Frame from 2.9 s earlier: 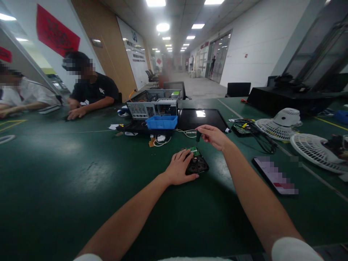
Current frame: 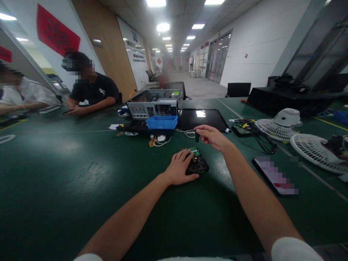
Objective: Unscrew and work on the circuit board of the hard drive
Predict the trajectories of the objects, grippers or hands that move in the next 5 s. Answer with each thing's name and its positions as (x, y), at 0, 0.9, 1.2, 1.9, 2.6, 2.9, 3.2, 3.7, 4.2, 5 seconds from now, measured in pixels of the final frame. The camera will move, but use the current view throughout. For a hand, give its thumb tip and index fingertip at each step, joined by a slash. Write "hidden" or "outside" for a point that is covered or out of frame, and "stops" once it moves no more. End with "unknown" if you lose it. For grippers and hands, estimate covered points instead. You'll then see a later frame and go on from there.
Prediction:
right hand: (197, 131)/(196, 130) (197, 132)/(196, 133) (199, 132)/(197, 131) (196, 133)/(195, 135) (197, 132)/(197, 134) (194, 135)/(193, 137) (196, 131)/(194, 130) (198, 131)/(199, 133) (196, 131)/(194, 134) (199, 129)/(196, 131)

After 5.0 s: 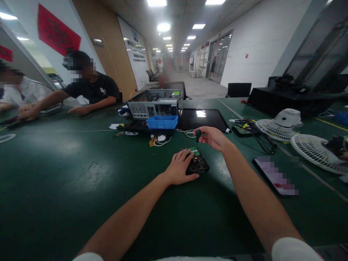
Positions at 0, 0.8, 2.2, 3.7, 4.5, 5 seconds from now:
black hard drive with green circuit board: (195, 162) (195, 162) (189, 160) (186, 159) stops
left hand: (198, 178)/(196, 153) (199, 177)/(196, 152) (205, 174)/(197, 152) (195, 173)/(194, 156) (192, 166)/(193, 158) (191, 165)/(193, 155)

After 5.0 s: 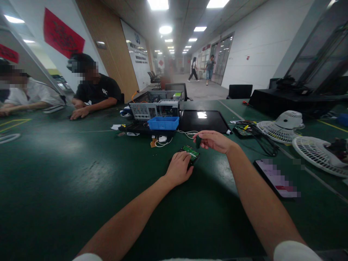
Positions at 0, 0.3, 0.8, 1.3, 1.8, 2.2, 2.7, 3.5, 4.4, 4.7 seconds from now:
right hand: (200, 135)/(195, 137) (199, 138)/(197, 138) (199, 139)/(197, 140) (199, 139)/(197, 143) (197, 140)/(193, 143) (199, 139)/(194, 138) (198, 142)/(193, 143) (200, 139)/(199, 141) stops

